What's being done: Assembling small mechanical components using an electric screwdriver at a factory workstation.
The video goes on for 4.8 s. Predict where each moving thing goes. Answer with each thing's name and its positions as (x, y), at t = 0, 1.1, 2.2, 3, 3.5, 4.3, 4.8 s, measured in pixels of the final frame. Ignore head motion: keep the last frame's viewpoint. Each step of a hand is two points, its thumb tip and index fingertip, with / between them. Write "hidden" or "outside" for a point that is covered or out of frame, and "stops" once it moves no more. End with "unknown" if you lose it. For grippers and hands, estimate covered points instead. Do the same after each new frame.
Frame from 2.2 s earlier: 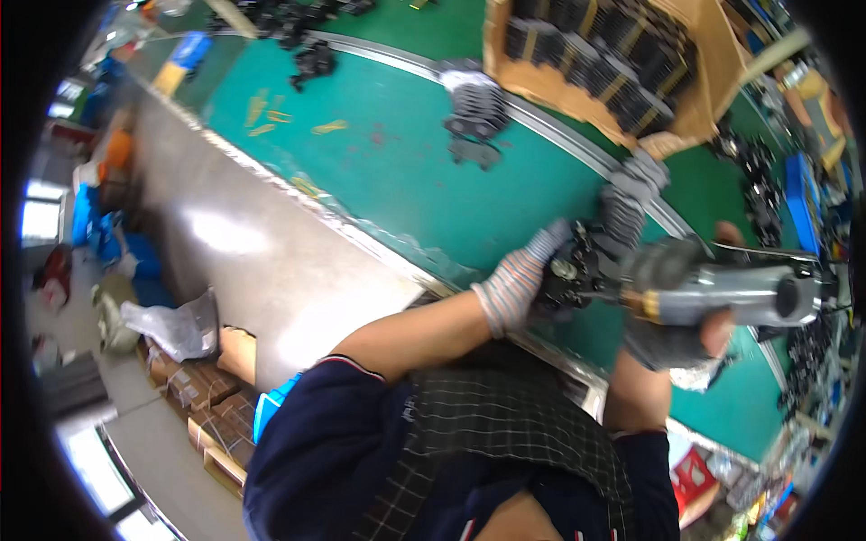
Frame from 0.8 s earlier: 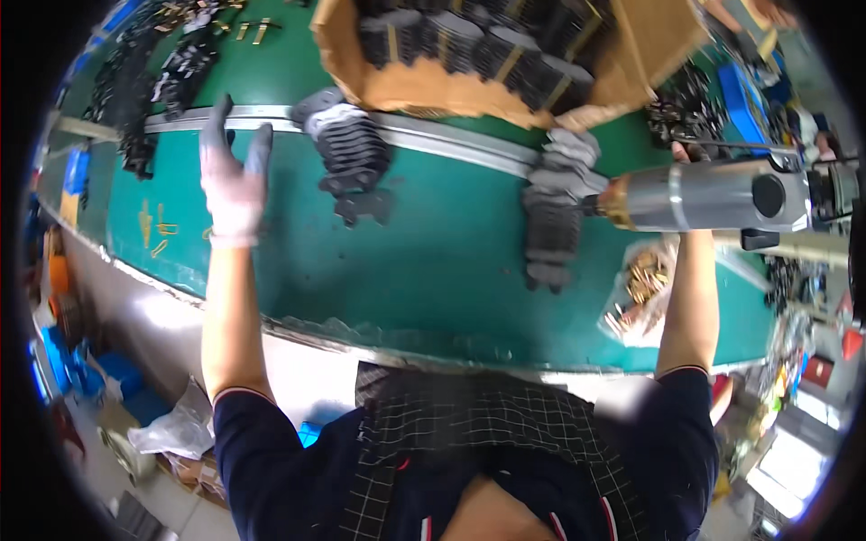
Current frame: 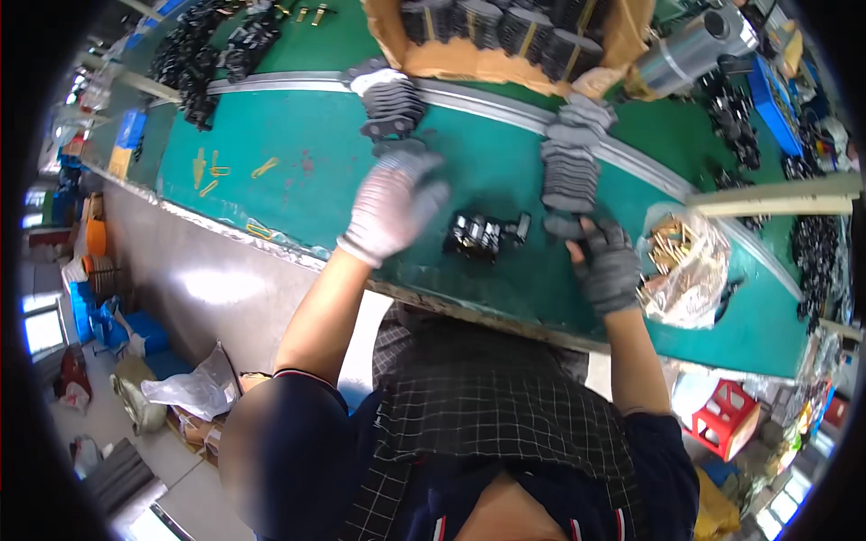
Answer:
black brake caliper: (482, 235) (482, 235) (498, 206) (520, 265) (541, 275) (506, 235) (507, 249)
dark brake pad with lugs: (401, 149) (449, 176) (523, 231) hidden hidden hidden hidden
gray oval brake pad: (567, 226) (479, 178) (529, 235) hidden hidden hidden hidden
brass threaded pin: hidden hidden hidden hidden (562, 261) (516, 227) (509, 236)
brass threaded pin: hidden hidden hidden hidden (564, 265) (540, 263) (514, 280)
left hand: (448, 201)/(444, 160) (460, 187)/(449, 167) (490, 236)/(503, 211) (500, 229)/(532, 238) (513, 234)/(550, 252) (473, 209)/(521, 224) (465, 205)/(524, 229)
right hand: (572, 247)/(585, 221) (489, 187)/(489, 168) (497, 237)/(510, 224) (663, 248)/(663, 240) (574, 267)/(583, 254) (550, 265)/(560, 253) (640, 168)/(670, 123)

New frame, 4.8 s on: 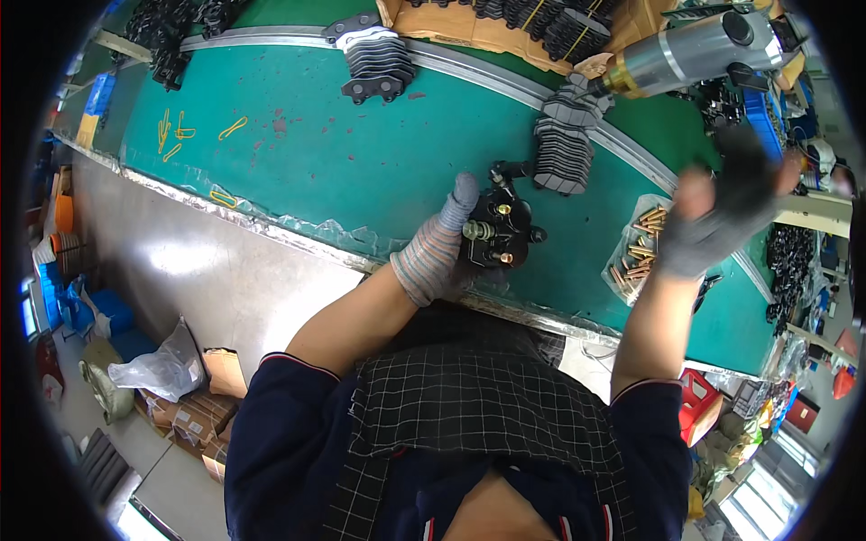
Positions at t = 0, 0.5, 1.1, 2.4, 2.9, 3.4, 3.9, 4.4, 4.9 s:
silver power screwdriver: (690, 57) (662, 149) (665, 195) (679, 259) (686, 114) (696, 2) stops
black brake caliper: (498, 223) (500, 213) (506, 230) (512, 223) (490, 201) (402, 115) outside hidden hidden
black brake caliper: hidden hidden hidden hidden hidden hidden (690, 116) (489, 245) (479, 244)
dark brake pad with lugs: (374, 89) (374, 89) (374, 89) (374, 89) (374, 89) (374, 89) (374, 89) (361, 88) (470, 183)
brass threaded pin: (505, 257) (503, 239) (509, 257) hidden hidden hidden hidden hidden hidden
left hand: (461, 171)/(517, 203) (456, 152)/(518, 194) (472, 169)/(529, 205) (478, 167)/(529, 199) (482, 157)/(506, 178) (396, 132)/(391, 100) outside (362, 102)/(346, 86) (450, 180)/(452, 165)
right hand: (667, 159)/(698, 120) (703, 166)/(615, 49) (697, 237)/(633, 114) (685, 302)/(621, 171) (671, 150)/(614, 62) (693, 95)/(695, 82) (679, 122)/(691, 114) (494, 262)/(513, 221) (539, 212)/(549, 189)

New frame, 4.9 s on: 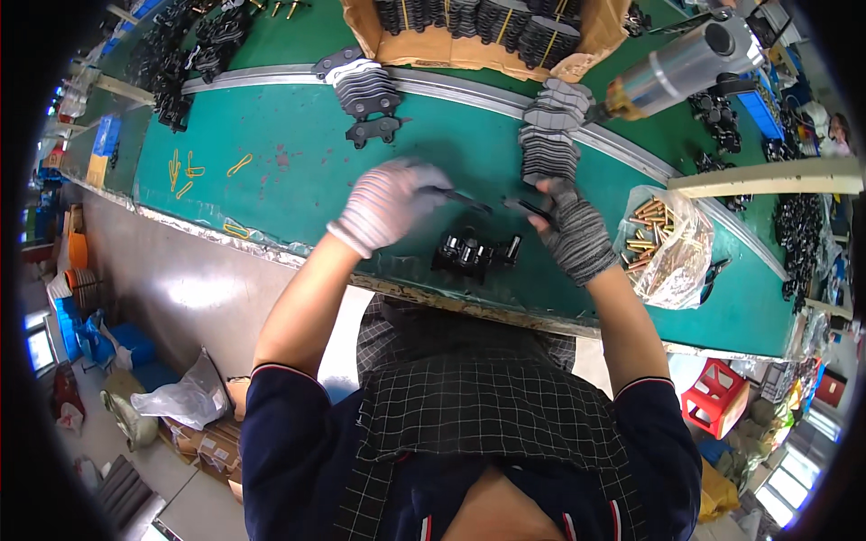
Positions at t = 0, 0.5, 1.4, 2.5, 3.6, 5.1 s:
silver power screwdriver: (677, 68) (677, 68) (677, 68) (677, 68) (677, 68) (662, 95)
black brake caliper: (472, 254) (472, 254) (477, 252) (482, 220) (476, 241) (452, 222)
dark brake pad with lugs: (457, 199) (453, 183) (466, 267) hidden hidden hidden
gray oval brake pad: (528, 208) (475, 190) (472, 274) hidden hidden hidden
brass threaded pin: hidden hidden hidden hidden (493, 232) (452, 212)
brass threaded pin: hidden hidden hidden hidden (512, 238) (460, 256)
left hand: (438, 199)/(438, 185) (451, 195)/(447, 169) (431, 280)/(434, 251) (494, 234)/(489, 207) (436, 210)/(504, 229) (415, 175)/(472, 182)
right hand: (529, 217)/(536, 194) (479, 205)/(486, 179) (489, 287)/(496, 275) (629, 247)/(631, 236) (508, 244)/(509, 222) (610, 103)/(547, 1)

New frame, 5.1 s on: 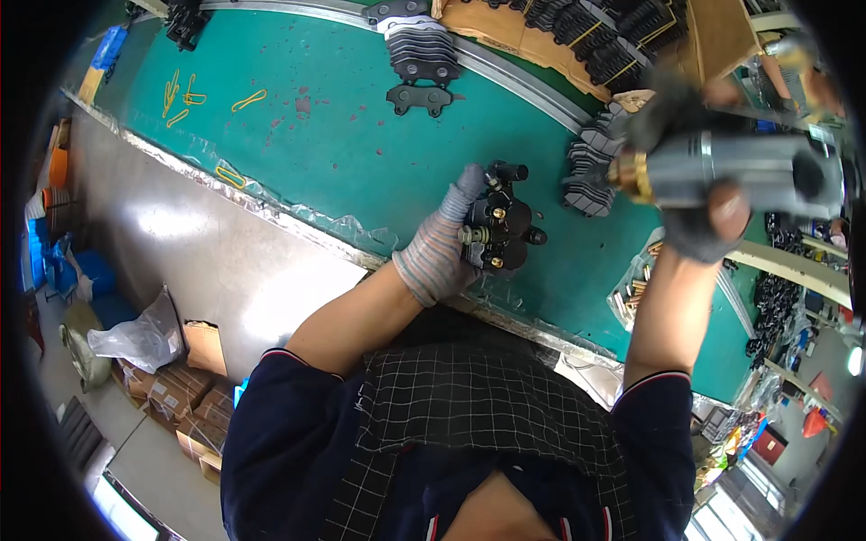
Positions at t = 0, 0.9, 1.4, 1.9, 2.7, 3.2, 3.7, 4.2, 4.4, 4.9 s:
silver power screwdriver: (731, 173) (714, 259) (697, 255) (712, 315) (755, 311) (719, 163) stops
black brake caliper: (498, 226) (526, 251) (528, 249) (530, 240) (520, 229) (363, 108) outside hidden hidden hidden
black brake caliper: hidden hidden hidden hidden hidden (768, 242) (745, 251) (724, 313) (636, 311) (501, 220)
brass threaded pin: (498, 214) (532, 234) (533, 233) hidden hidden hidden hidden hidden hidden hidden
brass threaded pin: (495, 262) (525, 284) (527, 279) (533, 270) hidden hidden hidden hidden hidden hidden
left hand: (476, 165)/(521, 185) (509, 185)/(540, 216) (514, 182)/(549, 212) (510, 173)/(540, 204) (534, 226)/(527, 202) (359, 111)/(369, 79) outside (459, 216)/(469, 190) (492, 255)/(508, 229) (471, 236)/(467, 214)
right hand: (734, 203)/(697, 61) (703, 296)/(705, 158) (675, 274)/(663, 167) (708, 373)/(719, 218) (753, 365)/(767, 215) (742, 193)/(744, 179) (730, 259)/(742, 259) (711, 318)/(727, 304) (632, 329)/(636, 305) (568, 222)/(568, 195)

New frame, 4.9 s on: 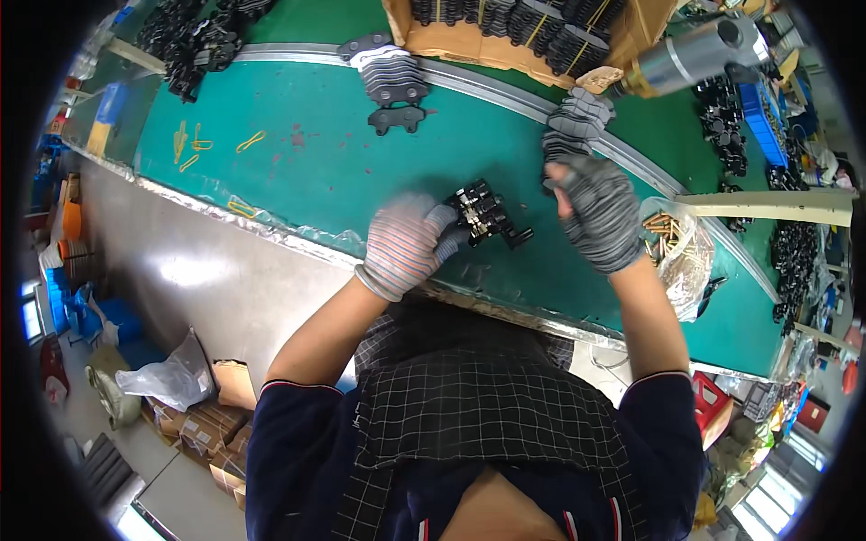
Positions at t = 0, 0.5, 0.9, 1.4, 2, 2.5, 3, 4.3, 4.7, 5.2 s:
black brake caliper: (482, 214) (517, 197) (517, 197) (517, 197) (517, 197) (539, 162) (516, 219) (388, 232) (351, 215) (452, 199)
dark brake pad with lugs: (396, 119) (404, 120) (401, 206) (476, 264) (498, 207) hidden hidden hidden hidden hidden
gray oval brake pad: (575, 186) (586, 184) (526, 250) (499, 269) (503, 216) hidden hidden hidden hidden hidden
brass threaded pin: hidden hidden hidden hidden hidden hidden hidden (395, 221) (350, 204) (451, 181)
brass threaded pin: hidden hidden hidden hidden hidden hidden hidden (382, 122) (407, 129) (456, 214)
left hand: (461, 237)/(454, 216) (391, 135)/(378, 108) (411, 236)/(416, 220) (474, 269)/(479, 244) (477, 209)/(484, 183) (516, 189)/(545, 170) (534, 228)/(514, 200) (343, 194)/(399, 182) (302, 191)/(351, 170) (405, 155)/(451, 166)
right hand: (550, 207)/(541, 181) (577, 199)/(588, 172) (529, 262)/(537, 241) (511, 276)/(518, 251) (511, 239)/(528, 221) (530, 198)/(535, 190) (639, 237)/(641, 231) (431, 198)/(434, 174) (415, 139)/(415, 118) (473, 224)/(479, 197)

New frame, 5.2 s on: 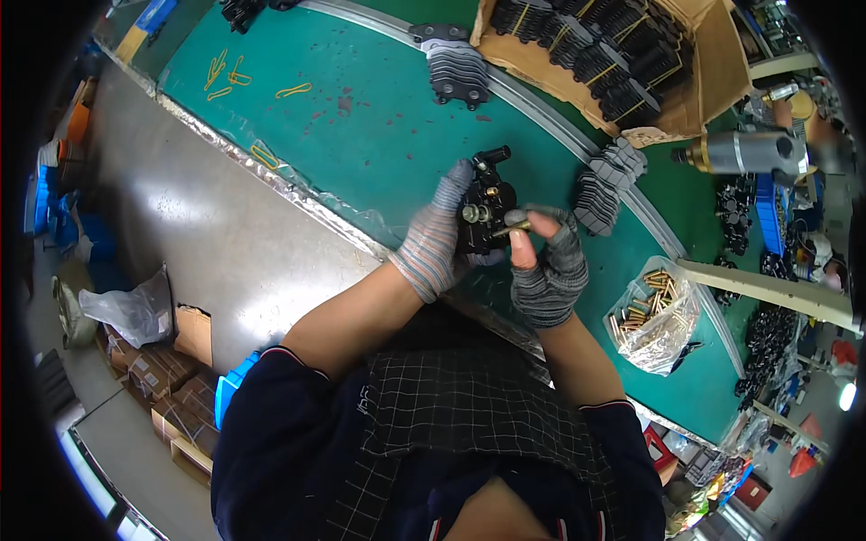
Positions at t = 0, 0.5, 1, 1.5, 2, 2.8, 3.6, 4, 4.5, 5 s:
silver power screwdriver: (744, 151) (744, 151) (708, 194) (691, 261) (717, 268) (715, 270) (650, 58) stops
black brake caliper: (487, 210) (497, 204) (508, 225) (518, 265) (517, 238) (510, 238) outside outside outside hidden
black brake caliper: hidden hidden hidden hidden hidden hidden (745, 268) (714, 277) (720, 311) (503, 235)
brass threaded pin: (490, 192) (486, 194) (513, 209) (524, 248) hidden hidden hidden hidden hidden hidden
brass threaded pin: (511, 229) (499, 231) (508, 250) (511, 297) (522, 259) hidden hidden hidden hidden hidden
left hand: (457, 154)/(490, 177) (472, 147)/(508, 163) (491, 164)/(522, 192) (504, 196)/(537, 229) (505, 182)/(528, 212) (506, 180)/(521, 197) (277, 12)/(300, 4) outside (489, 197)/(503, 170) (493, 275)/(507, 227)
right hand: (507, 239)/(524, 216) (638, 184)/(687, 158) (699, 205)/(665, 99) (676, 298)/(665, 185) (724, 309)/(709, 161) (743, 358)/(751, 212) (740, 310)/(751, 310) (721, 278)/(730, 285) (714, 307)/(735, 314) (494, 265)/(524, 222)

